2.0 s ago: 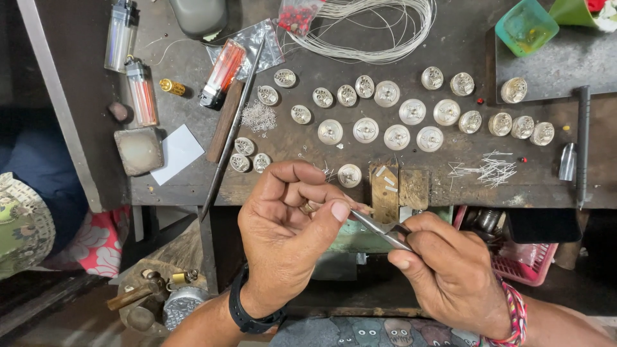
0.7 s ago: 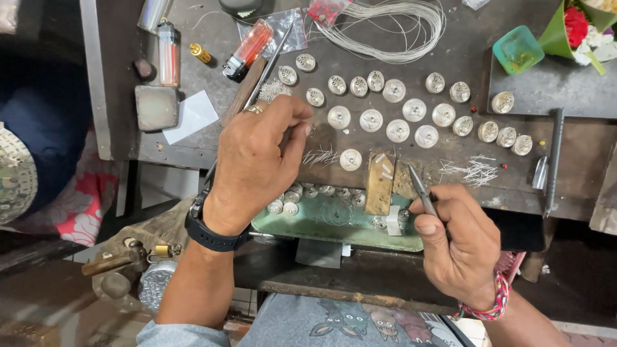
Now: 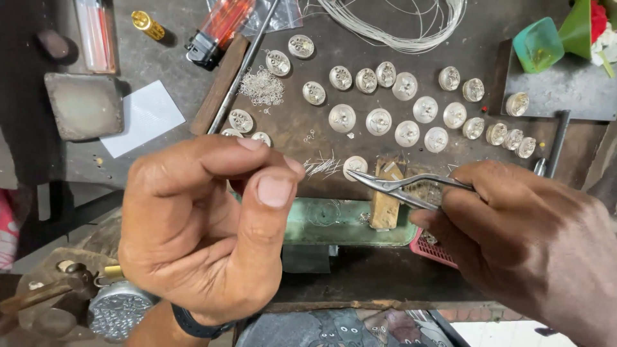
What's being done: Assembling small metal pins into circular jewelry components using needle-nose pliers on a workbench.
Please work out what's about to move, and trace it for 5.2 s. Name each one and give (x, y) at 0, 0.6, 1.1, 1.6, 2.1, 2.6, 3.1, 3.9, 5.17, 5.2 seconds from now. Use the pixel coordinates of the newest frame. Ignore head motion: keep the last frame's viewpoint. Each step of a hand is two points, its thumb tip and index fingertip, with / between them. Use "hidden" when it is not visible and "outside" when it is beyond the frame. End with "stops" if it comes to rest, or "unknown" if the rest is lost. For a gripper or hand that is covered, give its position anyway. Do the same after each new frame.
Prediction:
steel needle-nose pliers: (405, 188) (368, 171) (368, 168) (383, 172) (376, 169) (407, 178) (440, 224) (432, 227) (425, 258) (425, 258)
tiny silver wire pin: hidden hidden hidden hidden hidden (337, 146) (395, 193) (404, 201) (411, 230) (411, 230)
left hand: (276, 171)/(246, 158) (276, 177)/(246, 170) (277, 176)/(252, 169) (272, 171)/(249, 162) (274, 177)/(248, 171) (314, 178)/(293, 156) (435, 221)/(430, 185) (424, 221)/(421, 198) (432, 247)/(430, 237) (433, 247)/(431, 238)
right hand: (421, 216)/(472, 226) (382, 190)/(412, 190) (380, 191)/(406, 194) (397, 185)/(445, 207) (385, 185)/(439, 200) (426, 203)/(442, 205) (469, 250)/(460, 266) (447, 256)/(447, 242) (465, 273)/(453, 290) (465, 272)/(452, 290)

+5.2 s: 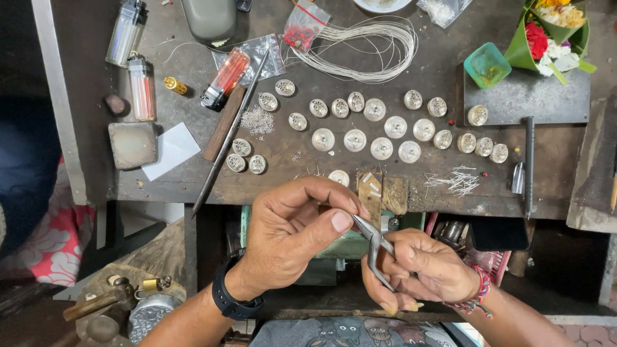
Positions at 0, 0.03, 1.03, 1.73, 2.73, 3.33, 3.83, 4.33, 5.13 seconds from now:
tiny silver wire pin: (351, 214) (351, 214) (354, 220) (353, 221) (350, 215) (351, 217) (350, 216) (352, 219) (357, 226)
left hand: (348, 216)/(351, 212) (348, 216)/(352, 213) (349, 220)/(353, 216) (347, 220)/(351, 216) (341, 217)/(348, 212) (344, 219)/(350, 213) (345, 220)/(351, 214) (344, 225)/(351, 218) (352, 227)/(356, 223)
right hand: (401, 249)/(408, 273) (401, 249)/(407, 273) (400, 255)/(410, 278) (398, 256)/(406, 275) (392, 255)/(382, 260) (398, 255)/(394, 279) (401, 256)/(408, 279) (388, 259)/(399, 254) (413, 253)/(417, 279)

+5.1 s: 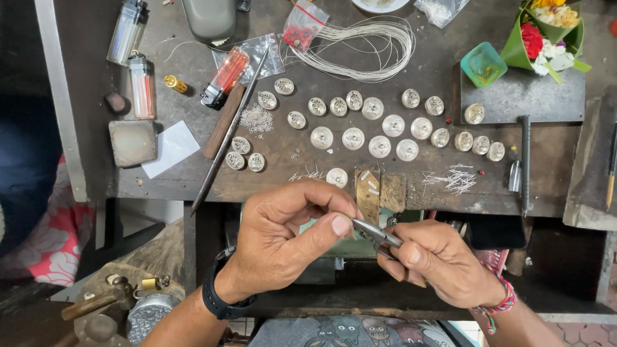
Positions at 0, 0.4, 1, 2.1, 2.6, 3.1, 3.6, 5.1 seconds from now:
steel needle-nose pliers: (383, 238) (383, 238) (378, 236) (381, 234) (383, 228) (385, 230) (391, 228) (381, 226)
tiny silver wire pin: (352, 221) (354, 220) (350, 217) (352, 211) (351, 208) (350, 211) (351, 211) (345, 207)
left hand: (346, 221)/(351, 218) (348, 223)/(351, 212) (348, 226)/(346, 218) (349, 215)/(359, 203) (351, 216)/(358, 207) (346, 213)/(353, 209) (349, 218)/(357, 208) (342, 208)/(344, 211)
right hand: (407, 248)/(413, 274) (401, 255)/(403, 275) (381, 255)/(393, 249) (390, 251)/(397, 247) (383, 246)/(401, 235) (397, 247)/(401, 248) (409, 242)/(421, 253) (394, 246)/(401, 252)

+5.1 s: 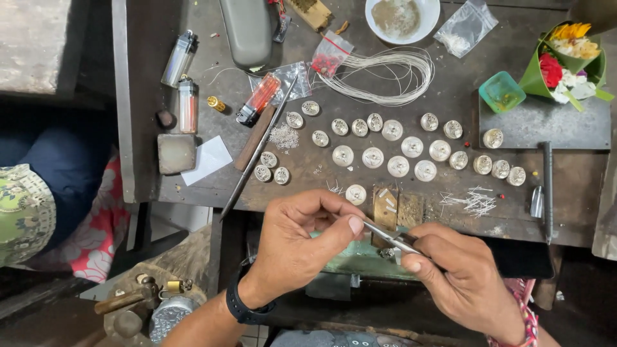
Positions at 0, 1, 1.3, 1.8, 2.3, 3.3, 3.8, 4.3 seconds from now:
left hand: (360, 220)/(362, 223) (373, 224)/(379, 214) (371, 225)/(377, 214) (366, 215)/(379, 219) (366, 215)/(378, 220) (360, 214)/(372, 223) (374, 233)/(372, 213) (376, 236)/(376, 207)
right hand: (409, 261)/(416, 268) (421, 255)/(435, 273) (418, 258)/(426, 272) (414, 260)/(424, 276) (412, 261)/(423, 275) (408, 263)/(420, 277) (410, 262)/(413, 276) (416, 262)/(422, 277)

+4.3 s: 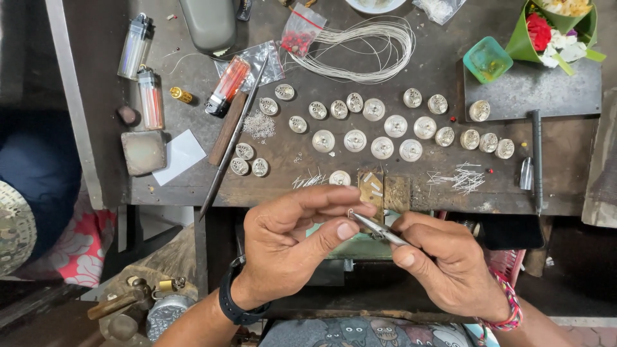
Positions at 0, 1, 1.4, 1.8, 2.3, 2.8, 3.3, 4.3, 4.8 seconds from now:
steel needle-nose pliers: (385, 233) (386, 232) (385, 230) (374, 233) (368, 240) (369, 239) (380, 240) (375, 243) (371, 244)
tiny silver wire pin: (351, 213) (350, 212) (348, 206) (341, 210) (337, 212) (337, 214) stops
left hand: (355, 229)/(355, 197) (353, 224)/(350, 207) (337, 213)/(335, 184) (326, 204)/(321, 179) (324, 204)/(323, 176) (327, 206)/(326, 178) (330, 216)/(337, 205) (328, 212)/(332, 218) (325, 213)/(329, 213)
right hand: (400, 251)/(409, 264) (399, 252)/(415, 263) (397, 247)/(411, 258) (396, 254)/(395, 278) (383, 254)/(384, 281) (383, 252)/(383, 280) (402, 252)/(426, 276) (397, 254)/(418, 278) (388, 257)/(395, 283)

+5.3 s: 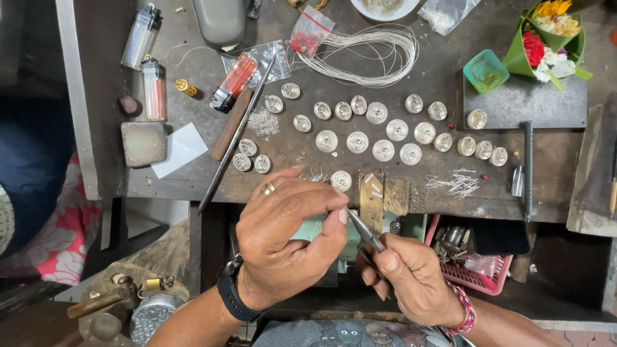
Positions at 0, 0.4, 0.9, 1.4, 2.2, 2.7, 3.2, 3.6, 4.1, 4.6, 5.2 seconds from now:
steel needle-nose pliers: (371, 242) (372, 237) (368, 236) (373, 236) (376, 228) (375, 227) (378, 230) (377, 227) (380, 221) (379, 223) (396, 214)
left hand: (340, 204)/(342, 206) (337, 202)/(346, 207) (337, 200)/(341, 207) (338, 201)/(347, 205) (337, 203)/(346, 202) (333, 198)/(345, 197) (343, 198)/(351, 206) (342, 203)/(346, 201) (346, 201)/(350, 202) (344, 200)/(350, 200) (331, 185)/(334, 161)
right hand: (384, 255)/(388, 279) (389, 252)/(392, 278) (387, 250)/(393, 277) (391, 251)/(388, 282) (386, 248)/(394, 245) (385, 247)/(394, 249) (387, 248)/(393, 248) (390, 248)/(397, 250) (389, 240)/(394, 242) (391, 244)/(398, 246) (407, 231)/(408, 242)

